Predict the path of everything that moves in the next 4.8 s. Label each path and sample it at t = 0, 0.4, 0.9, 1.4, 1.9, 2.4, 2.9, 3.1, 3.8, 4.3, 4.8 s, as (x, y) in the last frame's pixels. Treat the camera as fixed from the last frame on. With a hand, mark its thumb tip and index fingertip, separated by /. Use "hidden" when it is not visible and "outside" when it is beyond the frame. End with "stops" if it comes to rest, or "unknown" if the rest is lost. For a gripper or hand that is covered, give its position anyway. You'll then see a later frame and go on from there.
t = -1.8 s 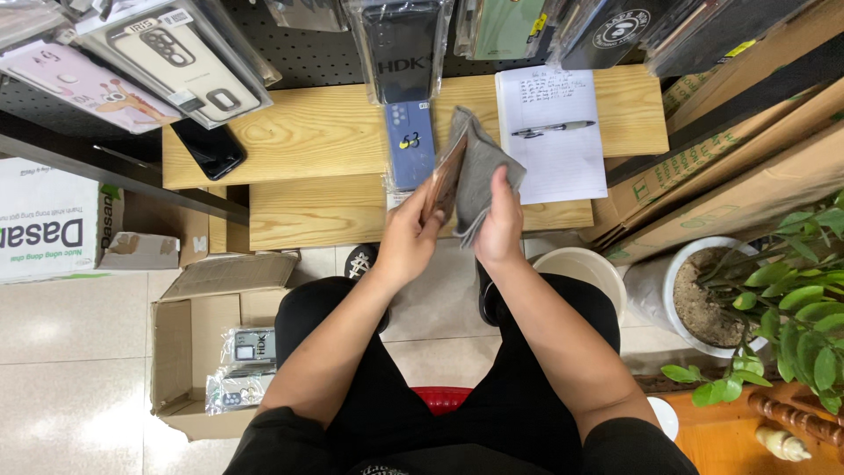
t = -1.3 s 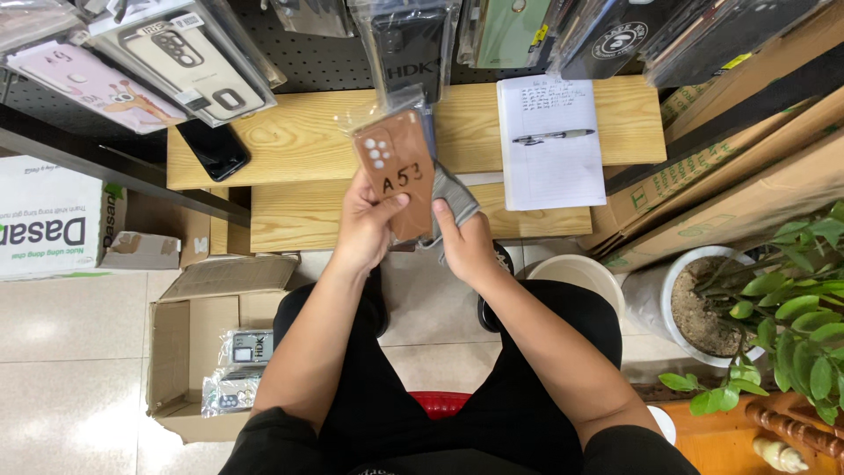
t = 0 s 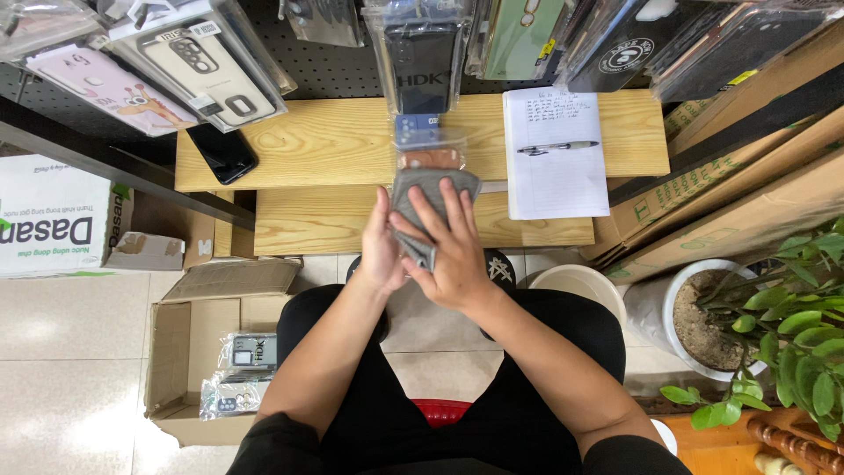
brown phone case in plastic wrap: (427, 205) (395, 187) (367, 178) (427, 237) (391, 187) (435, 211) (406, 199) (380, 186) (432, 244) (383, 192) (369, 196)
gray cleaning cloth: (435, 205) (406, 236) (462, 237) (453, 191) (410, 239) (495, 196) (452, 215) (439, 227) (456, 186) (402, 243) (464, 233)
left hand: (376, 184)/(438, 179) (359, 179)/(404, 173) (331, 165)/(365, 153) (419, 203)/(444, 186) (349, 168)/(404, 167) (412, 200)/(418, 173) (376, 186)/(381, 154) (348, 181)/(366, 157) (431, 202)/(465, 196) (347, 179)/(393, 164) (341, 171)/(376, 163)
right hand: (403, 264)/(390, 222) (387, 299)/(369, 261) (480, 220)/(486, 218) (424, 248)/(422, 197) (398, 291)/(381, 251) (516, 189)/(495, 182) (451, 227)/(438, 225) (427, 228)/(424, 247) (430, 237)/(425, 186) (385, 306)/(368, 263) (479, 244)/(471, 230)

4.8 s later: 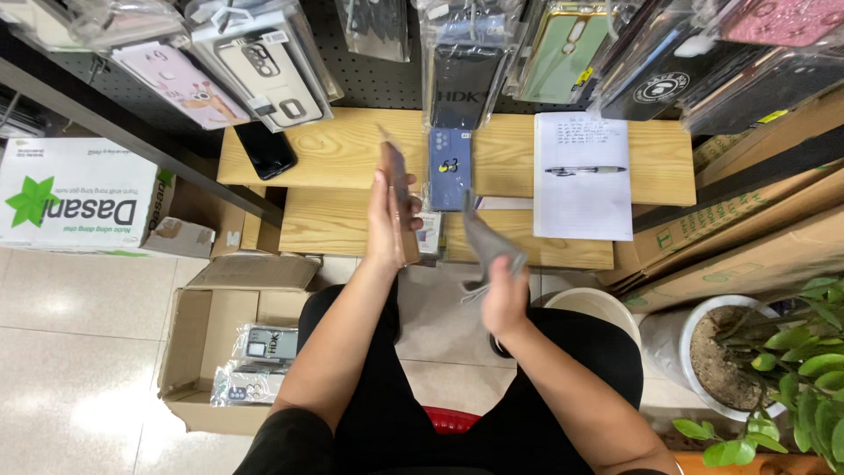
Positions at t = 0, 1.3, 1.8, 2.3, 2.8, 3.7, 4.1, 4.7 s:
brown phone case in plastic wrap: (400, 202) (426, 201) (462, 260) (468, 252) (449, 267) (448, 257) (449, 275) (449, 272)
gray cleaning cloth: (488, 245) (445, 269) (481, 224) (524, 219) (482, 215) (519, 229) (467, 221) (473, 217)
left hand: (376, 176)/(408, 172) (412, 179)/(405, 157) (462, 223)/(466, 187) (473, 257)/(486, 203) (463, 263)/(473, 239) (458, 248)/(464, 198) (466, 264)/(489, 233) (468, 258)/(483, 237)
right hand: (502, 257)/(494, 243) (449, 318)/(428, 270) (485, 262)/(476, 220) (549, 205)/(541, 210) (472, 252)/(464, 217) (541, 237)/(508, 215) (447, 262)/(439, 221) (448, 250)/(441, 218)

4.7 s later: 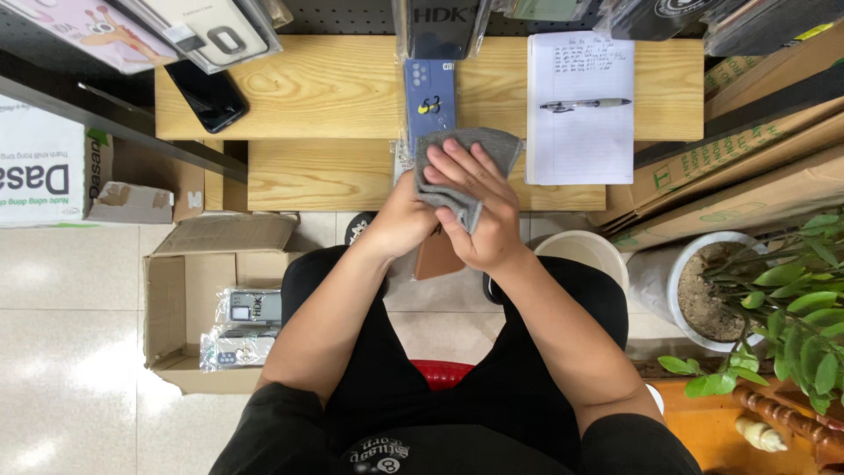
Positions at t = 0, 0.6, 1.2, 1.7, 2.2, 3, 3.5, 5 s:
brown phone case in plastic wrap: (438, 232) (427, 203) (442, 215) (451, 213) (437, 223) (436, 211) (432, 221) (391, 147)
gray cleaning cloth: (464, 172) (501, 160) (472, 162) (509, 157) (461, 162) (499, 158) (457, 166) (406, 219)
left hand: (458, 214)/(474, 190) (434, 186)/(429, 128) (454, 199)/(460, 157) (462, 201)/(460, 143) (449, 208)/(456, 183) (443, 189)/(451, 153) (455, 205)/(457, 153) (333, 111)/(384, 94)
right hand: (436, 213)/(425, 174) (526, 147)/(523, 159) (470, 179)/(465, 141) (537, 150)/(516, 152) (454, 200)/(439, 166) (499, 189)/(484, 146) (455, 205)/(446, 166) (381, 274)/(371, 227)

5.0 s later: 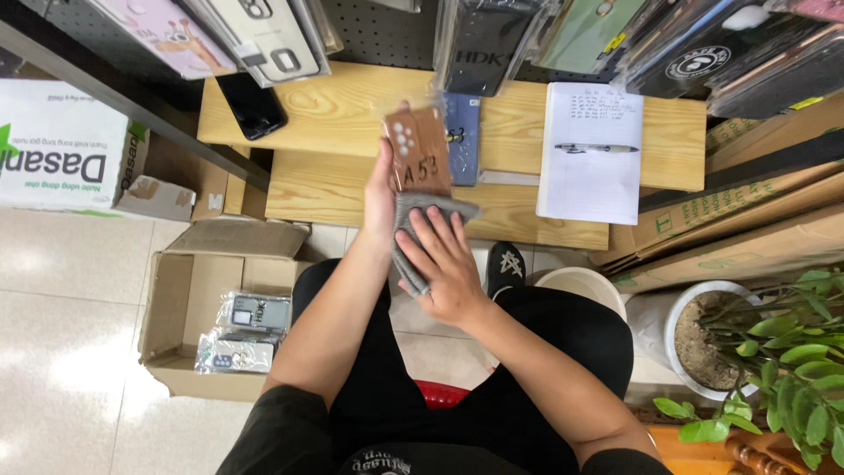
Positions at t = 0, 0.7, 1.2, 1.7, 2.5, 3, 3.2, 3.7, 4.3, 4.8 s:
brown phone case in plastic wrap: (421, 169) (484, 249) (436, 179) (426, 163) (415, 151) (416, 160) (432, 169) (398, 153) (434, 173) (423, 165)
gray cleaning cloth: (429, 235) (516, 193) (537, 180) (469, 203) (536, 181) (494, 214) (515, 202) (477, 228) (519, 195) (492, 221)
left hand: (374, 131)/(420, 121) (502, 223)/(515, 192) (430, 175)/(434, 165) (417, 161)/(413, 146) (401, 151)/(391, 142) (452, 177)/(446, 164) (468, 192)/(462, 178) (432, 176)/(429, 170) (476, 192)/(461, 173) (459, 185)/(443, 164)
right hand: (400, 284)/(396, 239) (514, 203)/(501, 162) (558, 188)/(547, 189) (457, 229)/(466, 192) (557, 175)/(544, 176) (495, 215)/(484, 192) (506, 200)/(500, 172) (477, 215)/(458, 216) (522, 201)/(516, 172) (499, 215)/(482, 200)

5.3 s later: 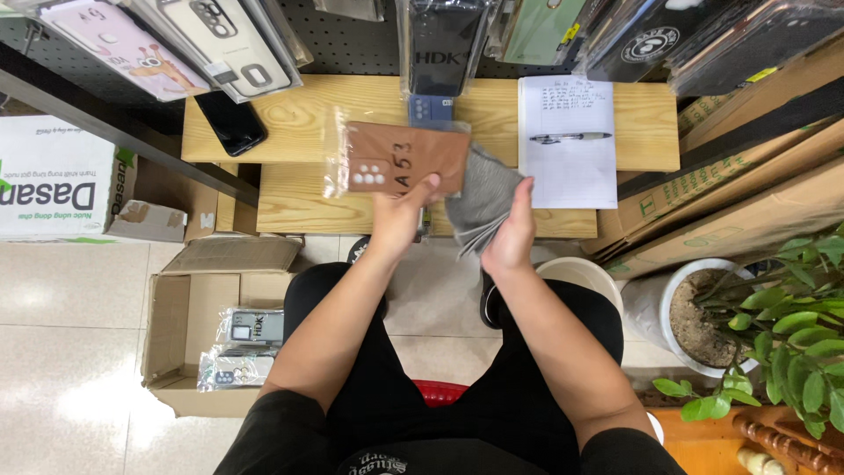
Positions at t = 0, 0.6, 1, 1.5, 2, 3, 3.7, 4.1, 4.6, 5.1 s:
brown phone case in plastic wrap: (402, 158) (404, 155) (399, 155) (398, 146) (463, 182) (430, 174) (452, 184) (436, 150) (475, 209) (443, 171)
gray cleaning cloth: (483, 195) (509, 176) (465, 203) (482, 181) (462, 195) (425, 218) (514, 169) (432, 202) (491, 162) (532, 160)
left hand: (440, 189)/(428, 172) (439, 178)/(425, 158) (436, 176)/(423, 159) (407, 169)/(406, 153) (454, 181)/(491, 178) (429, 179)/(425, 142) (441, 195)/(442, 163) (397, 164)/(451, 163) (470, 202)/(486, 183) (420, 164)/(452, 158)
right hand: (533, 183)/(488, 165) (571, 163)/(523, 155) (454, 201)/(456, 194) (465, 220)/(472, 179) (449, 218)/(459, 175) (419, 276)/(404, 227) (550, 159)/(537, 169) (402, 260)/(389, 216) (473, 188)/(477, 139) (550, 162)/(536, 157)

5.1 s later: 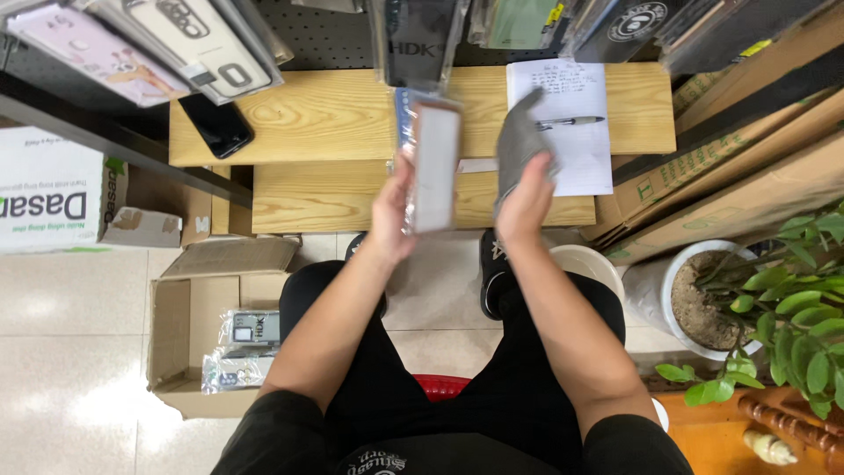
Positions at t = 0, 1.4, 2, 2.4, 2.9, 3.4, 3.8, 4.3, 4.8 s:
brown phone case in plastic wrap: (433, 168) (429, 186) (421, 183) (442, 211) (437, 216) (430, 211) (432, 224) (434, 237) (429, 213)
gray cleaning cloth: (522, 152) (523, 148) (445, 187) (493, 161) (459, 169) (476, 174) (429, 198) (429, 195) (476, 166)
left hand: (408, 162)/(441, 154) (421, 191)/(415, 159) (413, 191)/(409, 151) (438, 228)/(441, 154) (439, 208)/(446, 172) (431, 216)/(444, 172) (442, 219)/(444, 175) (448, 222)/(460, 191) (428, 201)/(426, 146)
right hand: (540, 153)/(527, 148) (543, 148)/(524, 147) (438, 214)/(438, 175) (510, 168)/(494, 160) (449, 205)/(442, 172) (481, 186)/(469, 161) (410, 253)/(400, 206) (418, 234)/(400, 200) (483, 187)/(472, 152)

